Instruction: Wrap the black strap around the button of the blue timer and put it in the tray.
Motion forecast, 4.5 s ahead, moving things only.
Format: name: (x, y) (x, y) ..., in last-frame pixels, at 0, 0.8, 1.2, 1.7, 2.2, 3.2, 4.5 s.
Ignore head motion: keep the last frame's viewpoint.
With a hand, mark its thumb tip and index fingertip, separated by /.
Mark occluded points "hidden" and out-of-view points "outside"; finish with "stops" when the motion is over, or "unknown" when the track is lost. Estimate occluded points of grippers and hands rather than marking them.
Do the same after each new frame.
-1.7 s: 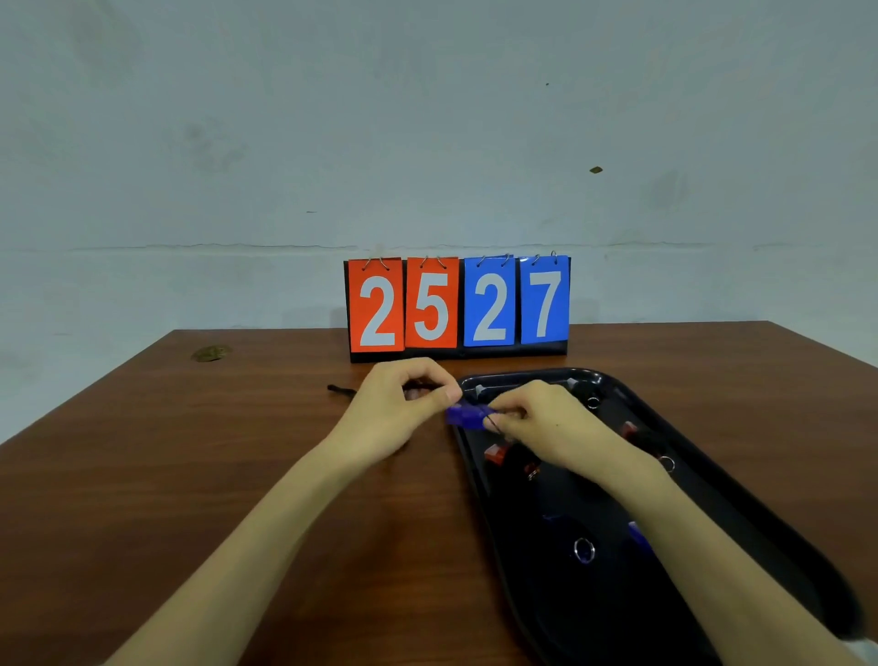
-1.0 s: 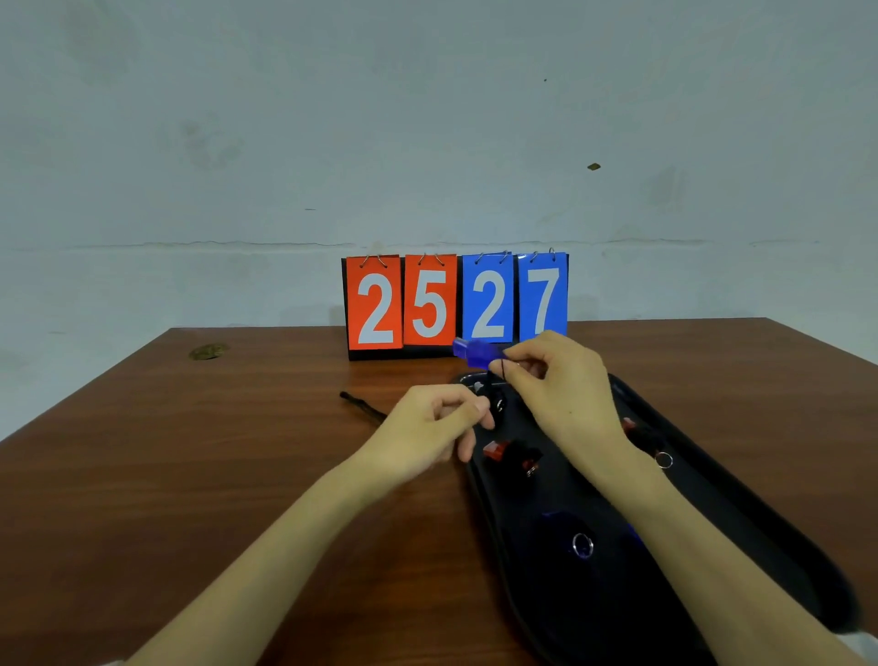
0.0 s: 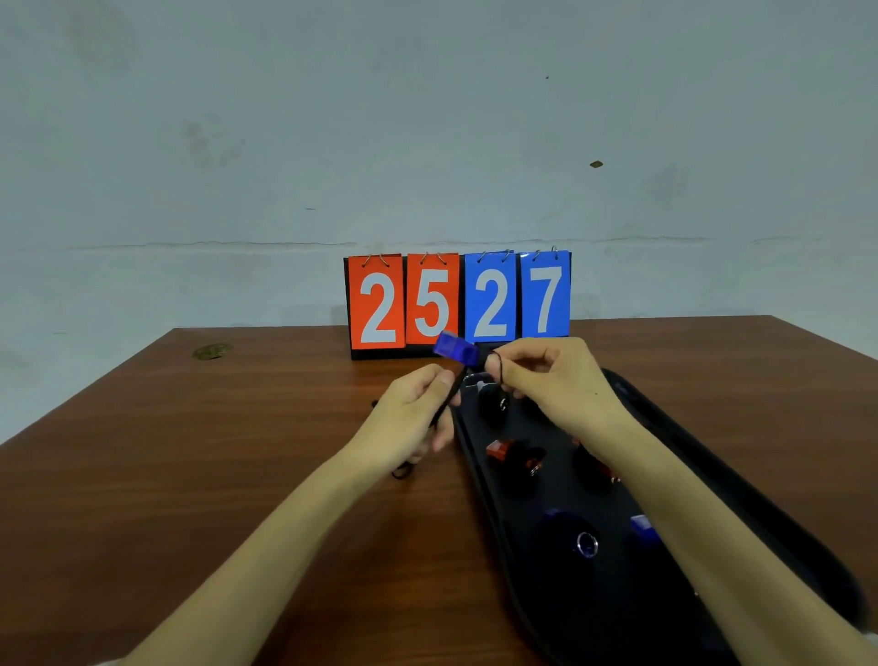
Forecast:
blue whistle-like timer with black strap: (464, 352) (456, 423) (472, 353) (486, 395) (461, 410) (454, 440) (462, 385)
left hand: (455, 367)/(463, 400) (455, 367)/(457, 399) (464, 385)/(474, 410) (475, 383)/(473, 416) (465, 369)/(451, 406) (475, 394)/(464, 421) (447, 406)/(467, 390)
right hand: (487, 357)/(484, 356) (483, 420)/(478, 425) (494, 368)/(489, 369) (501, 396)/(499, 396) (485, 412)/(483, 418) (474, 429)/(471, 430) (484, 394)/(478, 398)

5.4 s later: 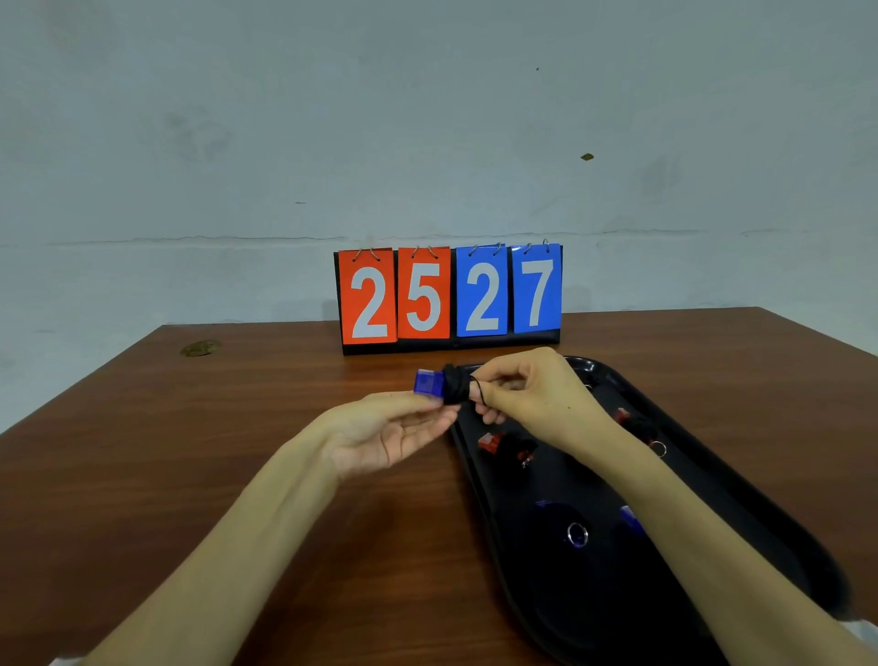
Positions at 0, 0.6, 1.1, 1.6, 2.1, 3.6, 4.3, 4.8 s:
blue whistle-like timer with black strap: (446, 384) (446, 381) (432, 389) (440, 374) (461, 368) (821, 532) (812, 562) (812, 562)
left hand: (440, 402)/(453, 392) (438, 405)/(451, 399) (442, 408)/(464, 401) (452, 398)/(463, 384) (449, 394)/(457, 380) (753, 592)/(670, 497) (565, 436)/(608, 417) (524, 403)/(525, 374)
right hand: (469, 387)/(459, 387) (467, 387)/(457, 383) (460, 394)/(446, 390) (459, 387)/(448, 387) (476, 386)/(467, 392) (717, 505)/(722, 453) (639, 434)/(622, 411) (688, 404)/(680, 388)

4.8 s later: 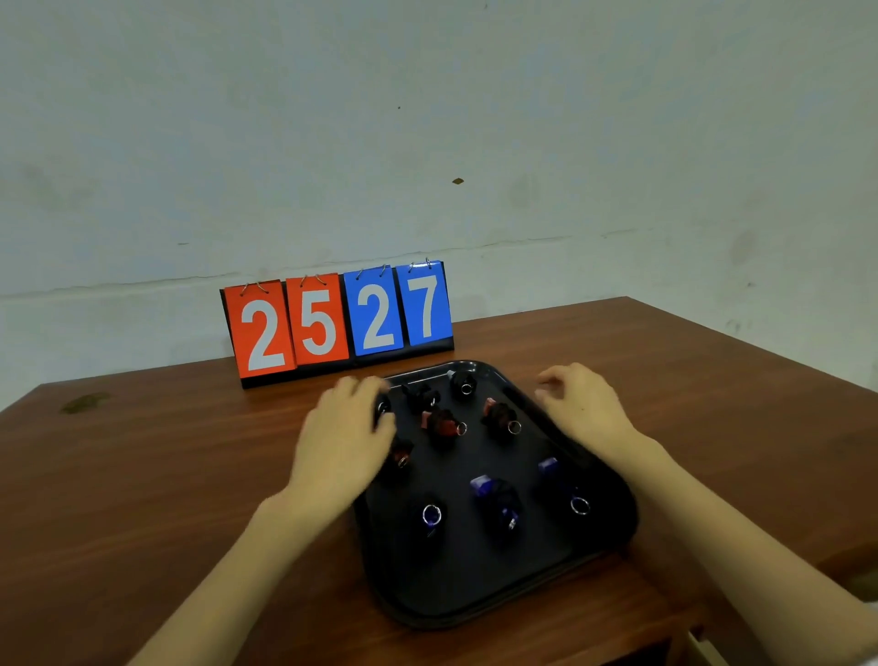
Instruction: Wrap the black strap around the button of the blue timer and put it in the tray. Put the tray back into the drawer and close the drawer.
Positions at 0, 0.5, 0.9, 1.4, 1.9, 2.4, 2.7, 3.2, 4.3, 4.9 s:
blue whistle-like timer with black strap: (561, 485) (561, 485) (561, 485) (561, 485) outside hidden hidden outside outside outside
black plastic tray: (473, 472) (473, 472) (473, 472) (489, 482) (791, 596) outside outside outside outside outside
left hand: (390, 407)/(392, 381) (437, 518)/(452, 482) (333, 464)/(326, 474) (374, 480)/(374, 486) (590, 531)/(594, 535) outside outside outside outside outside
right hand: (537, 387)/(534, 375) (534, 413)/(534, 406) (554, 415)/(536, 407) (586, 421)/(562, 413) outside outside outside outside outside outside

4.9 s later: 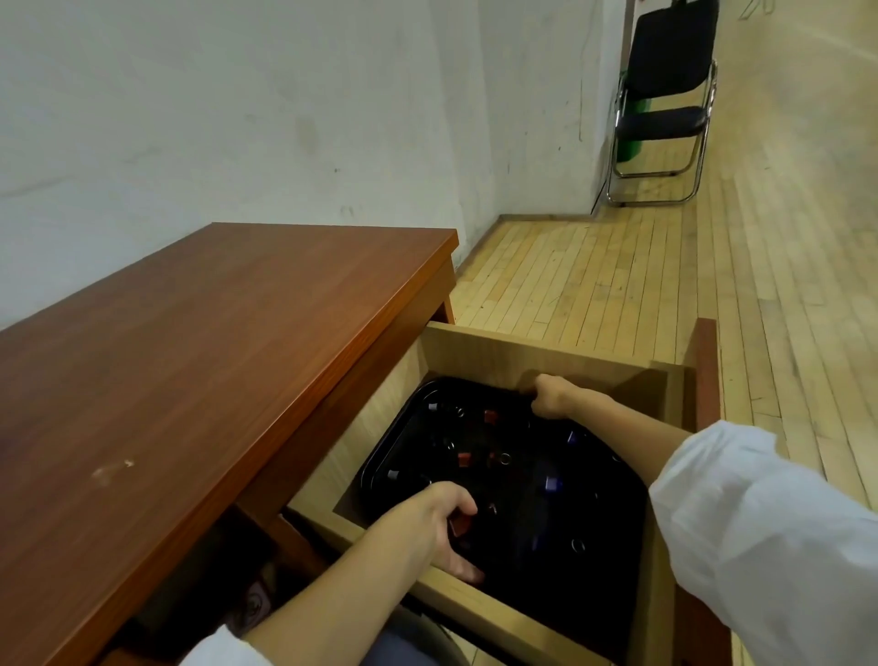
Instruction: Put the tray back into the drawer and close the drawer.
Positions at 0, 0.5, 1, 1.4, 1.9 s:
blue whistle-like timer with black strap: (587, 446) (615, 476) hidden hidden hidden
black plastic tray: (513, 492) (517, 525) (517, 525) (517, 525) hidden
wooden drawer with black handle: (508, 481) (508, 481) (501, 497) (434, 467) (414, 389)
left hand: (480, 522)/(474, 526) (571, 481)/(558, 458) (746, 589)/(733, 557) (555, 492)/(567, 451) (371, 454)/(381, 458)
right hand: (535, 406)/(532, 394) (624, 352)/(617, 349) (688, 530)/(686, 534) (567, 480)/(569, 497) (428, 444)/(429, 441)

